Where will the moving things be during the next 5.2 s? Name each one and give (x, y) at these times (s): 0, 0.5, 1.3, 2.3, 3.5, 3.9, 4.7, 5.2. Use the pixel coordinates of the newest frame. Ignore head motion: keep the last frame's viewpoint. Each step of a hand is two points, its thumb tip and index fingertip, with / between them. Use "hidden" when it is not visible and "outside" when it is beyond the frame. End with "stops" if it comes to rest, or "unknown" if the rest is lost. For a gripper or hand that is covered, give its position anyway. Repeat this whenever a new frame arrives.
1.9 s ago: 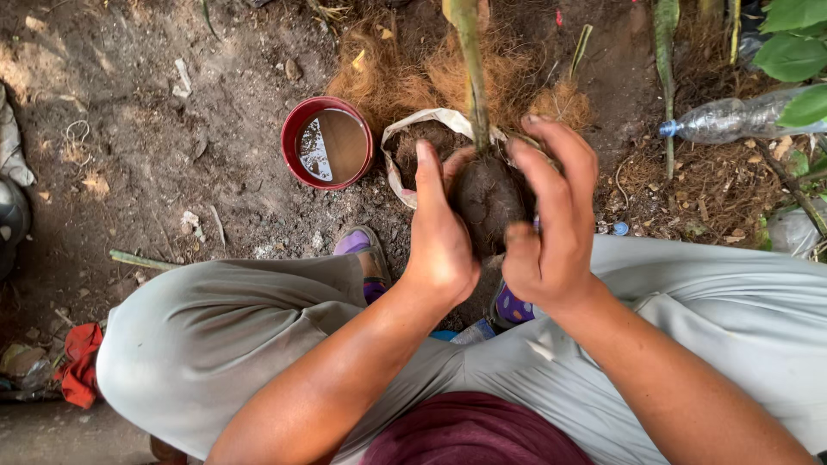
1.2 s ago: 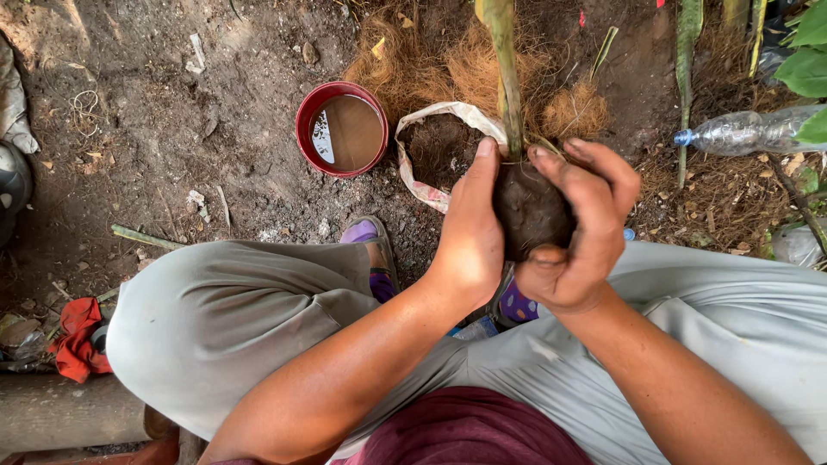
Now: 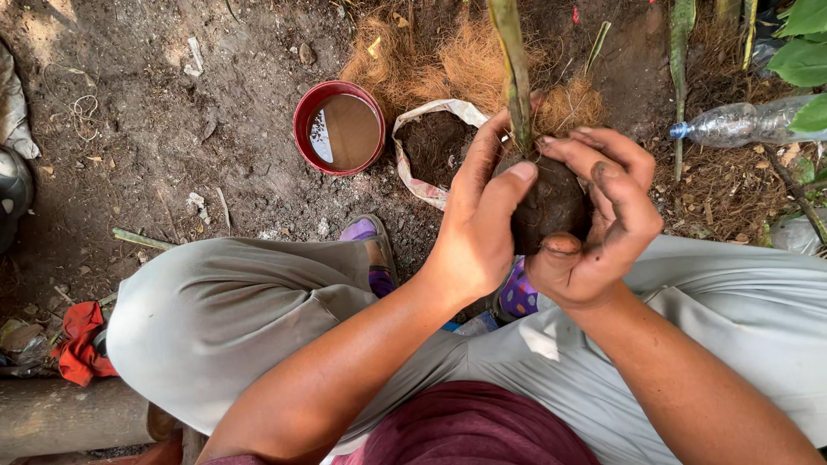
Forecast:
soil ball with snake plant leaf: (544, 203) (543, 194) (543, 193) (524, 210) (514, 189) (516, 210) (513, 214) (543, 197)
left hand: (522, 173)/(529, 114) (514, 147)/(511, 100) (507, 151)/(511, 104) (508, 163)/(496, 109) (477, 135)/(521, 148) (471, 157)/(513, 172) (472, 185)/(513, 184) (481, 206)/(522, 143)
right hand: (544, 246)/(602, 175) (573, 250)/(577, 147) (599, 229)/(573, 155) (515, 272)/(539, 174) (491, 214)/(512, 152) (494, 280)/(500, 192) (533, 241)/(507, 183) (553, 266)/(525, 155)

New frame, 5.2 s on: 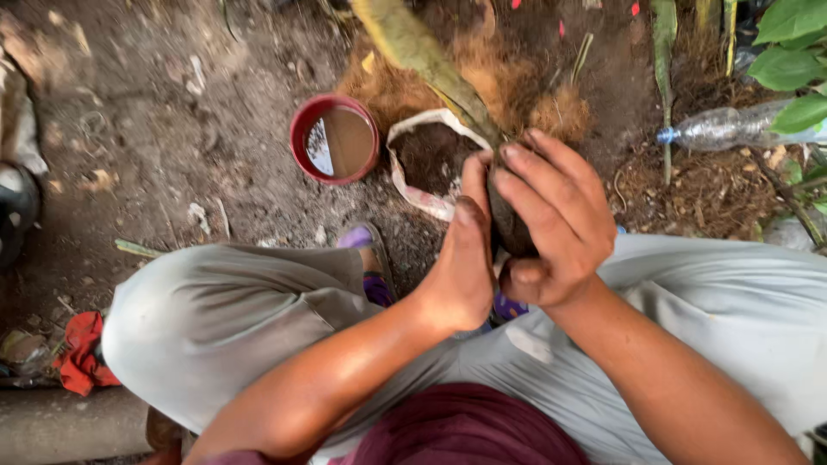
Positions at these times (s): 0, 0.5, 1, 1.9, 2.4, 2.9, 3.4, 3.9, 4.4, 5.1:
soil ball with snake plant leaf: (517, 200) (516, 206) (510, 201) (480, 187) (470, 158) (473, 160) (480, 152) (476, 157) (478, 166) (472, 153)
left hand: (460, 210)/(502, 152) (458, 163)/(510, 165) (470, 161)/(501, 158) (481, 175)/(488, 151) (458, 138)/(453, 97) (472, 145)/(481, 139) (488, 147)/(496, 114) (481, 141)/(488, 133) (480, 156)/(496, 119) (460, 132)/(469, 113)
right hand: (521, 261)/(499, 162) (574, 258)/(539, 154) (558, 237)/(550, 143) (521, 118)/(478, 155) (513, 95)/(458, 114) (502, 104)/(465, 131) (498, 102)/(465, 104) (499, 112)/(489, 129) (511, 113)/(477, 123) (504, 112)/(472, 106)

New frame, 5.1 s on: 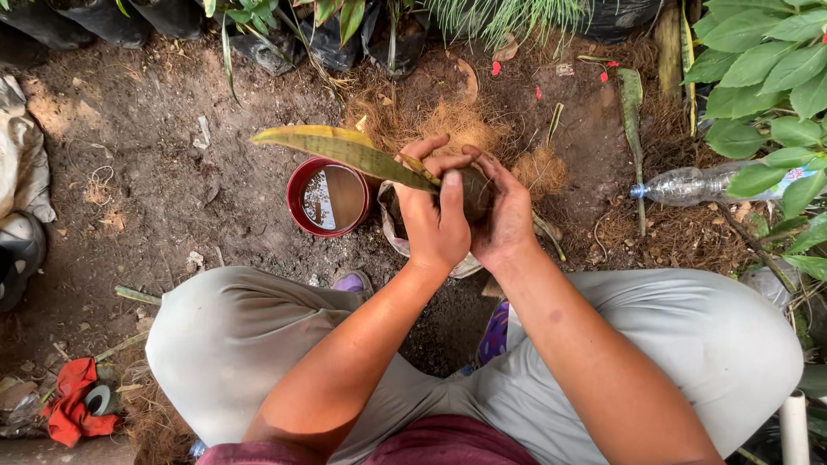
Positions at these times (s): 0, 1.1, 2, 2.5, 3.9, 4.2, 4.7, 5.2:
soil ball with snake plant leaf: (467, 194) (475, 200) (495, 219) (479, 205) (457, 186) stops
left hand: (456, 175)/(464, 159) (437, 161)/(472, 169) (492, 203)/(503, 163) (442, 169)/(464, 171) (423, 147)/(429, 147) stops
right hand: (494, 160)/(466, 154) (532, 154)/(493, 147) (537, 176)/(490, 179) (564, 171)/(506, 138) (480, 211)/(490, 191) (475, 214)/(486, 193) (477, 213)/(488, 188) (479, 209)/(490, 187)

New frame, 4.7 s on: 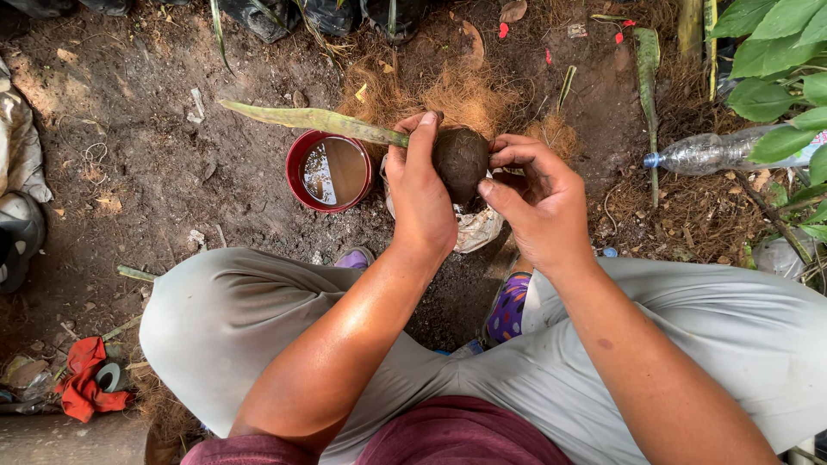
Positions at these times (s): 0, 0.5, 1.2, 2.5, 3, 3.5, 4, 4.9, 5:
soil ball with snake plant leaf: (459, 160) (459, 160) (469, 171) (476, 154) (470, 164) (473, 160) (476, 157) (481, 167) (484, 169)
left hand: (423, 122)/(428, 118) (422, 119)/(427, 119) (439, 131)/(443, 133) (445, 120)/(444, 119) (437, 133)/(435, 135) (437, 126)/(443, 127) (440, 120)/(445, 118) (446, 121)/(463, 124) (453, 122)/(465, 123)
right hand: (482, 190)/(493, 163) (484, 186)/(495, 162) (485, 189)/(505, 171) (483, 182)/(496, 162) (481, 182)/(491, 160) (482, 189)/(495, 169) (492, 185)/(494, 165) (495, 185)/(532, 128) (494, 188)/(530, 127)

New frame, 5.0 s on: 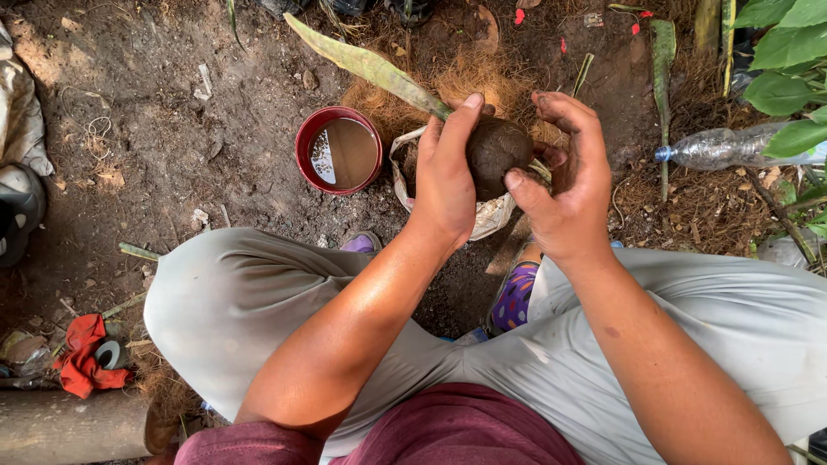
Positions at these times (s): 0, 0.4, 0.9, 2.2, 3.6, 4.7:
soil ball with snake plant leaf: (496, 155) (494, 150) (479, 156) (496, 137) (526, 188) (510, 146)
left hand: (466, 105)/(478, 106) (471, 106)/(471, 105) (450, 118)/(457, 119) (510, 131)/(482, 96) (500, 146)/(538, 151) (480, 111)/(495, 96)
right hand: (508, 174)/(547, 111) (506, 165)/(533, 117) (470, 184)/(497, 146) (577, 172)/(554, 102) (545, 209)/(523, 154) (550, 204)/(550, 123)

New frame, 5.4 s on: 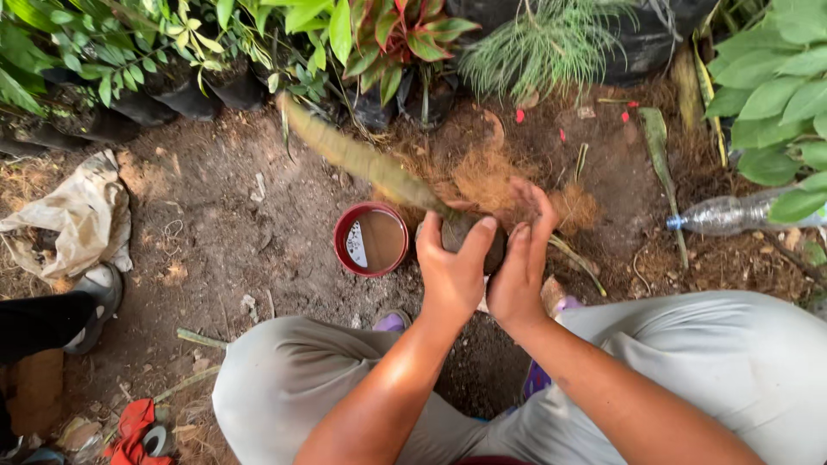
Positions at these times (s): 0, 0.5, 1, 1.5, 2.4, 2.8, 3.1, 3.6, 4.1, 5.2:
soil ball with snake plant leaf: (473, 242) (499, 237) (501, 233) (526, 236) (511, 236) (512, 228) (513, 228) (503, 232) (497, 234) (496, 235)
left hand: (487, 222)/(472, 207) (526, 256)/(486, 201) (496, 215)/(485, 201) (539, 252)/(509, 217) (520, 243)/(487, 213) (525, 244)/(503, 207) (523, 237)/(499, 203) (513, 242)/(489, 209) (502, 234)/(479, 208) (521, 225)/(509, 218)
right hand: (527, 221)/(526, 181) (528, 191)/(502, 207) (523, 206)/(497, 212) (574, 194)/(540, 202) (562, 191)/(536, 195) (550, 198)/(528, 201) (549, 195)/(529, 199) (543, 201)/(522, 202) (544, 199)/(523, 200) (540, 198)/(513, 204)

